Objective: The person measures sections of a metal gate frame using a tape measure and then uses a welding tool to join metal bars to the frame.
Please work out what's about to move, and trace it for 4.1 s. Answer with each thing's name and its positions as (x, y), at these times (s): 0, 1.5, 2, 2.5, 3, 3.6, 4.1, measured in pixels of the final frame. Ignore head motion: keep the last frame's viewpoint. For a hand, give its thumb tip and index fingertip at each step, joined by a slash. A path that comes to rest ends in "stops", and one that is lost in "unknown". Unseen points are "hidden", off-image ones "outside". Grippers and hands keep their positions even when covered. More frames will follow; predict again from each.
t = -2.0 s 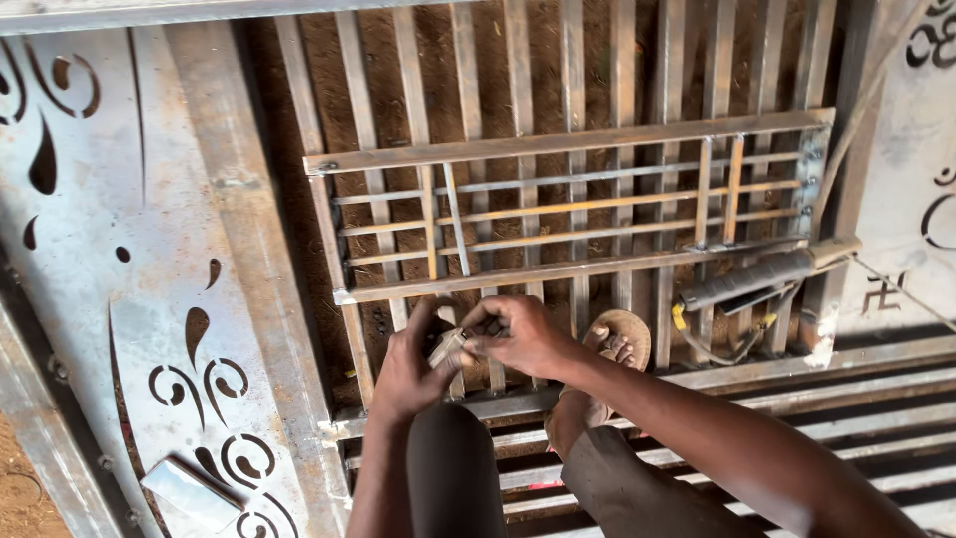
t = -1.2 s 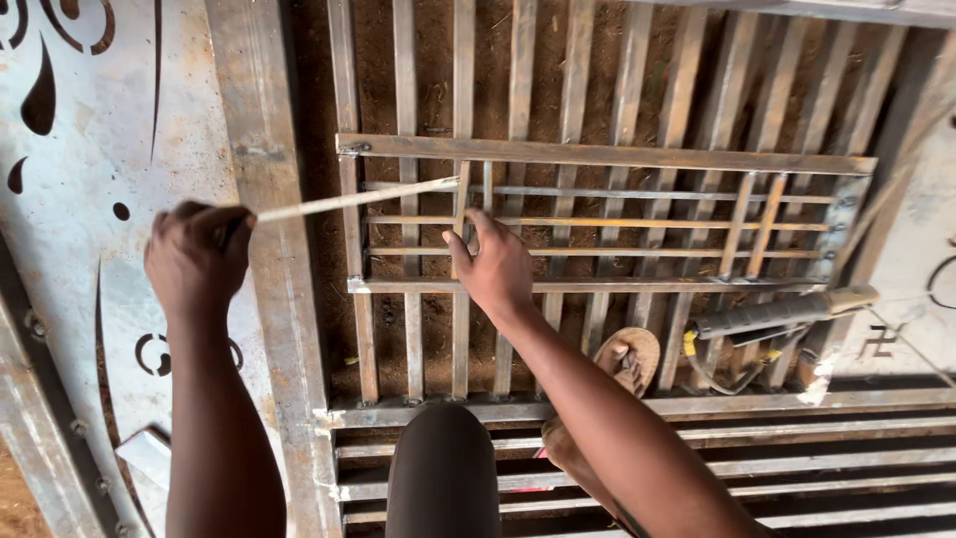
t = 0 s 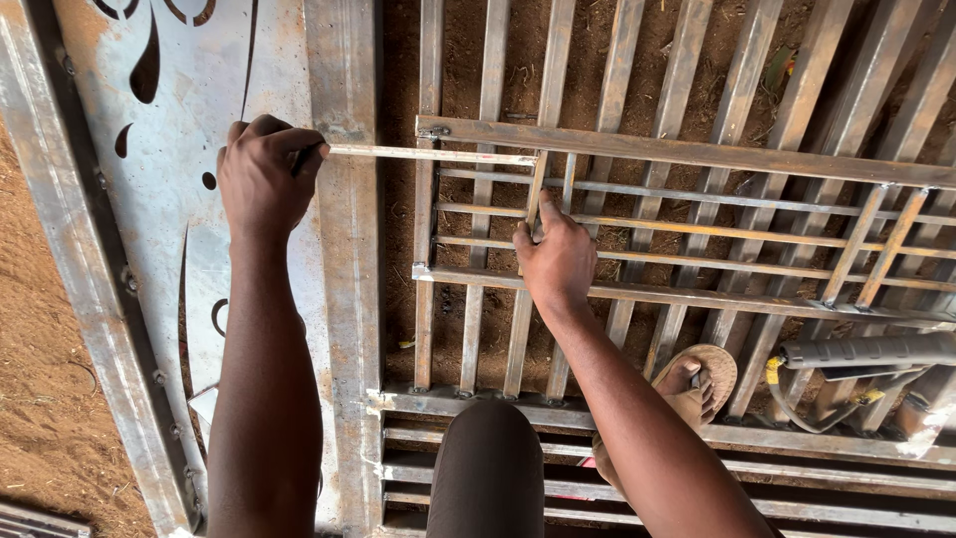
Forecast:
tape measure: (305, 155) (309, 156) (311, 153) (310, 153) (298, 242) (300, 253) (302, 256)
left hand: (325, 150)/(316, 144) (329, 148)/(319, 142) (330, 145)/(322, 140) (330, 147)/(321, 140) (318, 234)/(310, 230) (320, 244)/(313, 239) (324, 249)/(315, 245)

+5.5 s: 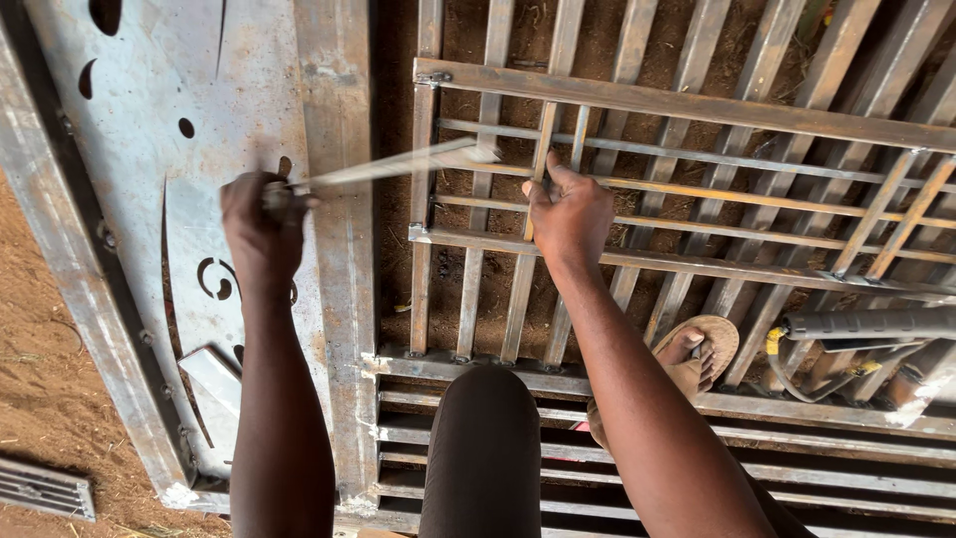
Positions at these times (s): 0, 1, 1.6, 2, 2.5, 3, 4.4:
tape measure: (284, 197) (257, 200) stops
welding electrode holder: (878, 324) (878, 324) (878, 324) (878, 324) (878, 324) outside (682, 236)
short rusty metal bar: (539, 167) (548, 156) (547, 150) (525, 158) (514, 155) (552, 153) (553, 138)
left hand: (309, 182)/(289, 175) (535, 153)/(522, 153) (536, 157)/(507, 165) (487, 134)/(482, 157) (493, 146)/(471, 153) (524, 148)/(518, 155) (543, 151)/(516, 157)
right hand: (528, 185)/(550, 158) (551, 170)/(558, 153) (556, 164)/(551, 157) (631, 295)/(629, 265) (842, 314)/(866, 333) outside (696, 287)/(712, 207)

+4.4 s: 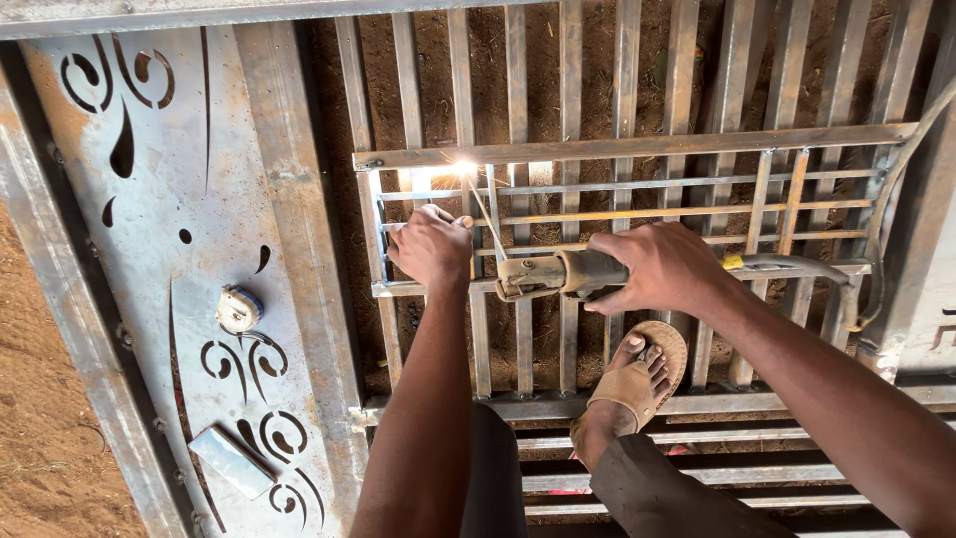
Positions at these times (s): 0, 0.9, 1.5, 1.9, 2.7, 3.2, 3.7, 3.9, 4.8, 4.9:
welding electrode holder: (586, 272) (581, 272) (577, 267) (584, 271) (599, 314) (598, 311) (592, 297) (595, 295) (593, 285) (592, 285)
left hand: (462, 228)/(441, 237) (468, 235)/(435, 229) (462, 234)/(440, 227) (465, 221)/(438, 218) (444, 221)/(425, 218) (459, 219)/(426, 216) (434, 216)/(433, 218) stops
right hand: (601, 311)/(599, 244) (596, 315)/(594, 240) (592, 311)/(589, 239) (595, 311)/(595, 251) (609, 392)/(604, 302) (606, 381)/(599, 293) (602, 369)/(592, 270) (604, 364)/(589, 278) (608, 349)/(592, 267) (608, 347)/(593, 272)

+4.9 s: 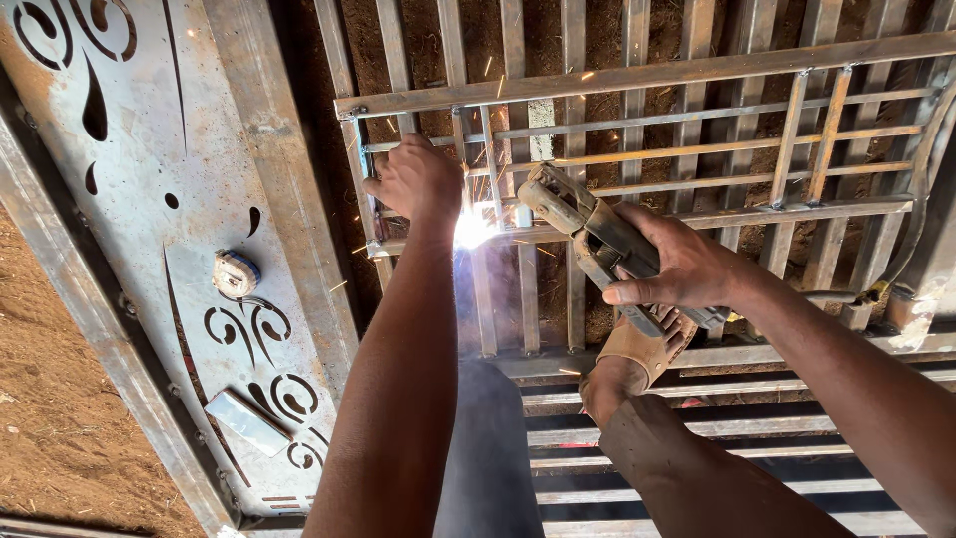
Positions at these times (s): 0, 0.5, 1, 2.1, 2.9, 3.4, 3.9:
tape measure: (235, 273) (235, 273) (235, 282) (318, 303) (370, 236) (329, 175) (331, 174)
welding electrode holder: (600, 232) (673, 251) outside outside (921, 295) stops
short rusty metal bar: (460, 164) (466, 168) (477, 177) stops
left hand: (430, 162)/(428, 168) (430, 168)/(418, 168) (282, 231)/(252, 238) (292, 303)/(321, 299) (378, 219)/(384, 216) (337, 164)/(327, 160) (342, 160)/(333, 158)
right hand: (617, 299)/(602, 218) (645, 337)/(666, 250) (946, 350)/outside (921, 301)/outside (553, 224)/(552, 212) (496, 197)/(518, 154) (505, 199)/(517, 165)

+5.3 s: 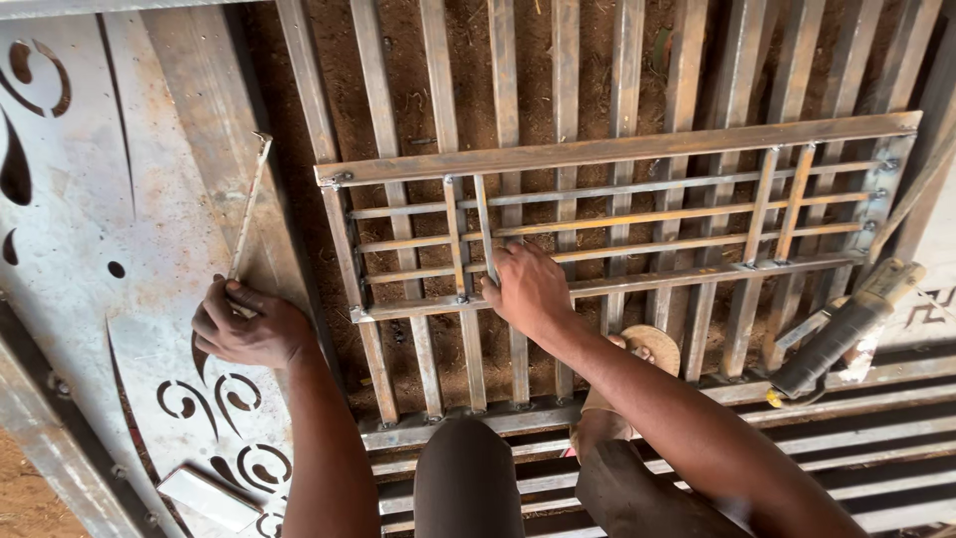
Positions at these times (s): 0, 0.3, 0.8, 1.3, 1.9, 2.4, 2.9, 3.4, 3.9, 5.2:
tape measure: (239, 303) (236, 307) (236, 304) (236, 300) (226, 301) (297, 312) (585, 304) (553, 178) (441, 260) (262, 418)
short grey metal bar: (485, 232) (482, 229) (483, 232) (481, 210) (486, 235) (486, 235) (486, 235) (486, 235) (472, 221) (580, 321)
left hand: (222, 279)/(227, 285) (218, 284)/(221, 288) (221, 283)/(223, 287) (222, 280)/(226, 283) (217, 284)/(200, 286) (303, 286)/(296, 286) (559, 302)/(578, 260) (503, 165)/(542, 148) (432, 263)/(407, 228) (575, 344)/(576, 343)
right hand: (489, 273)/(502, 258) (486, 274)/(497, 263) (456, 224)/(489, 197) (440, 213)/(480, 216) (573, 276)/(558, 260) (555, 310)/(547, 298) (594, 309)/(581, 280) (523, 291)/(528, 268) (492, 268)/(498, 268) (848, 297)/(955, 298)

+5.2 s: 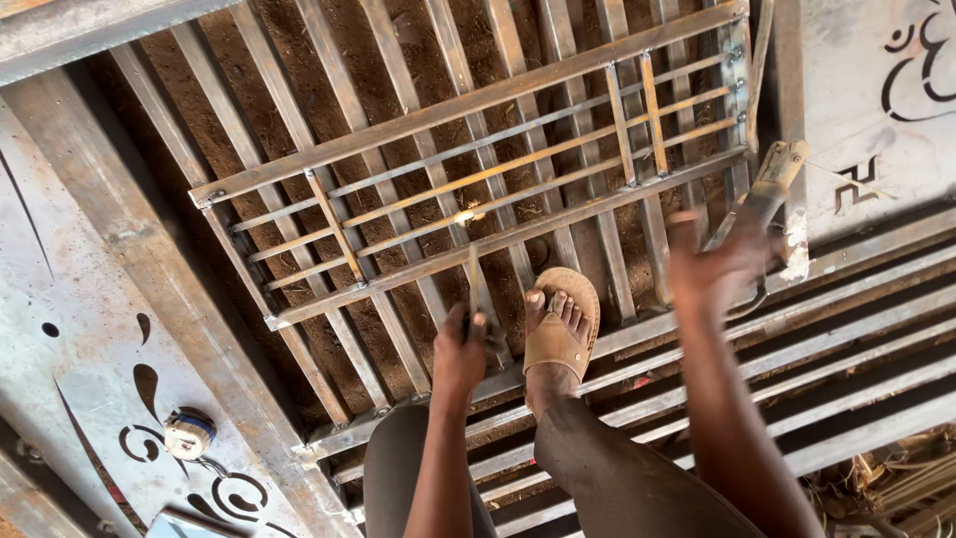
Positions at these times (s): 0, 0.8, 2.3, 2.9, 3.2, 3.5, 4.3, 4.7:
welding electrode holder: (759, 206) (698, 326) (580, 278) (572, 271) stops
short grey metal bar: (476, 291) (492, 266) (487, 242) (488, 241) (488, 244) (486, 242) (488, 241) (487, 249)
left hand: (481, 314)/(487, 315) (496, 287)/(509, 298) (495, 257)/(498, 283) (497, 260)/(498, 285) (496, 258)/(499, 283) (495, 257)/(509, 288) (495, 256)/(490, 279) (494, 255)/(512, 280)
right hand: (698, 210)/(776, 185) (716, 367)/(703, 348) (562, 332)/(586, 268) (551, 323)/(578, 259) (558, 329)/(577, 268) (553, 323)/(580, 253) (558, 323)/(580, 264) (558, 323)/(583, 261)

